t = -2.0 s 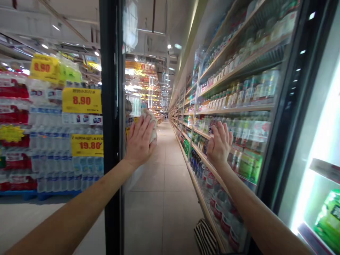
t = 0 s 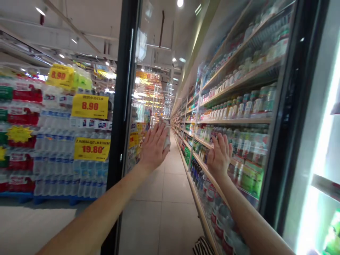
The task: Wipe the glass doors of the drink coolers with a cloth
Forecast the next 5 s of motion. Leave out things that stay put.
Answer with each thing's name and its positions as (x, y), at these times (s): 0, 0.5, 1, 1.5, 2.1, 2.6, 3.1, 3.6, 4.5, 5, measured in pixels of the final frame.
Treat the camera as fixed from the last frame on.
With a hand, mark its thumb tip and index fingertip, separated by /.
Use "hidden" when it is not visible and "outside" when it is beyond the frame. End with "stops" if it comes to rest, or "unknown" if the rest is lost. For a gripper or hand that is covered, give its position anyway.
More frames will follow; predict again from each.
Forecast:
crumpled light patterned cloth: (163, 133) (163, 153) (219, 153) (202, 153) (202, 157) (224, 158) (234, 164) (215, 174) (220, 174) (213, 174)
left hand: (171, 150)/(174, 134) (160, 167)/(158, 149) (157, 168)/(154, 153) (157, 168)/(155, 153) (157, 168)/(154, 153) (158, 167)/(154, 153) (159, 168)/(155, 153) (158, 168)/(154, 153) (157, 168)/(154, 154) (175, 177)/(178, 163)
right hand: (212, 149)/(213, 137) (164, 161)/(163, 148) (203, 160)/(204, 152) (196, 165)/(195, 154) (199, 168)/(197, 157) (211, 167)/(212, 157) (218, 172)/(222, 161) (206, 181)/(209, 168) (213, 185)/(215, 172) (215, 186)/(214, 174)

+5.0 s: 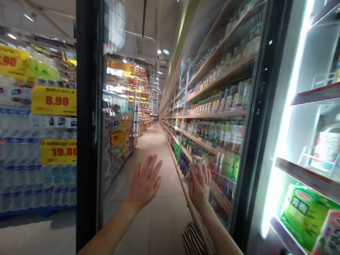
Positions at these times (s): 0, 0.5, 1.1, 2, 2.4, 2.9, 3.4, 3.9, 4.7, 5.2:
crumpled light patterned cloth: (195, 166) (205, 172) (197, 169) (153, 159) (147, 164) (171, 158) (185, 154) (174, 155) (186, 147) (210, 148)
left hand: (157, 173)/(159, 158) (162, 174)/(164, 161) (141, 181)/(141, 166) (118, 187)/(114, 171) (123, 177)/(120, 161) (128, 176)/(124, 160) (135, 169)/(131, 153) (142, 157)/(139, 141) stops
right hand: (197, 177)/(196, 165) (205, 181)/(204, 170) (186, 179)/(188, 167) (149, 173)/(146, 162) (148, 173)/(145, 164) (161, 172)/(159, 161) (177, 164)/(178, 153) (178, 162)/(175, 152) (186, 158)/(185, 147) (203, 157)/(205, 147)

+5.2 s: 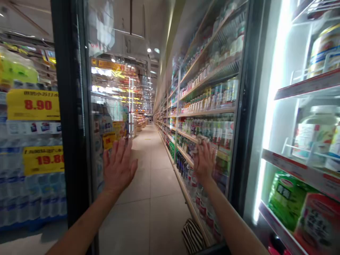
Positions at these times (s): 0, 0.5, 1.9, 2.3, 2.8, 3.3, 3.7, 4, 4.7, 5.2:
crumpled light patterned cloth: (202, 146) (219, 151) (214, 127) (200, 123) (173, 118) (165, 124) (176, 122) (219, 116) (199, 117) (186, 114)
right hand: (197, 155)/(197, 145) (210, 152)/(214, 143) (204, 135)/(207, 125) (189, 135)/(191, 124) (165, 134)/(164, 122) (165, 132)/(163, 120) (177, 131)/(174, 120) (209, 121)/(211, 112) (201, 125)/(200, 115) (185, 121)/(182, 111)

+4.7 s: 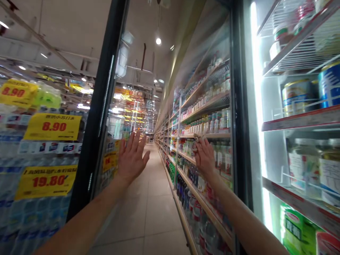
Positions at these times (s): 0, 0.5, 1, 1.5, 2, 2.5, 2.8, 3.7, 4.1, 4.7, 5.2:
crumpled light patterned cloth: (199, 143) (186, 141) (172, 143) (173, 134) (178, 139) (166, 150) (194, 146) (206, 162) (214, 170) (188, 181) (187, 182)
left hand: (148, 151)/(146, 136) (148, 152)/(146, 137) (139, 152)/(133, 135) (139, 148)/(134, 131) (142, 150)/(140, 134) (141, 154)/(138, 139) (144, 161)/(140, 144) (145, 169)/(142, 152) (144, 173)/(142, 156) (142, 185)/(141, 169) (140, 197)/(139, 180)
right hand: (201, 151)/(199, 142) (185, 148)/(183, 138) (171, 148)/(168, 139) (166, 146)/(164, 135) (172, 150)/(172, 139) (169, 156)/(166, 145) (186, 156)/(187, 145) (198, 172)/(201, 161) (207, 176)/(210, 165) (189, 190)/(188, 177) (184, 194)/(182, 182)

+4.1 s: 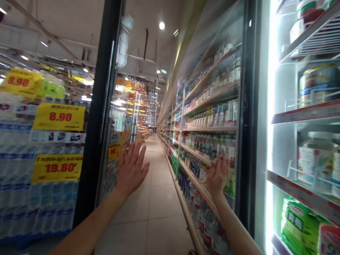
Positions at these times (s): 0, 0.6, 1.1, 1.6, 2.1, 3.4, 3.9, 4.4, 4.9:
crumpled light patterned cloth: (218, 161) (191, 171) (190, 171) (207, 173) (180, 159) (160, 153) (163, 184) (170, 181) (204, 167)
left hand: (148, 162)/(146, 146) (146, 173)/(145, 158) (144, 184)/(143, 168) (143, 187)/(143, 171) (132, 191)/(129, 174) (114, 202)/(114, 183) (138, 193)/(138, 176) stops
right hand: (210, 167)/(214, 157) (191, 179)/(191, 167) (187, 183)/(185, 171) (193, 183)/(195, 170) (174, 176)/(173, 163) (157, 175)/(150, 167) (166, 193)/(159, 184) (173, 186)/(167, 177) (193, 181)/(193, 169)

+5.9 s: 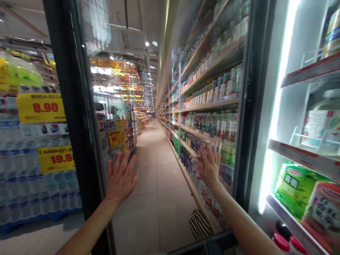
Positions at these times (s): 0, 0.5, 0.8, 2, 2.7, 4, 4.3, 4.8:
crumpled light patterned cloth: (206, 152) (215, 146) (219, 147) (179, 170) (205, 165) (179, 157) (186, 147) (177, 150)
left hand: (139, 171)/(135, 157) (140, 171)/(135, 157) (163, 165)/(162, 150) (158, 179)/(158, 164) (153, 185)/(154, 170) (154, 185)/(154, 171) (153, 184)/(154, 170) (156, 186)/(156, 172)
right hand: (202, 160)/(201, 149) (204, 158)/(207, 146) (214, 156)/(215, 145) (183, 179)/(180, 168) (195, 173)/(197, 161) (183, 165)/(180, 154) (185, 158)/(183, 146) (178, 157)/(173, 146)

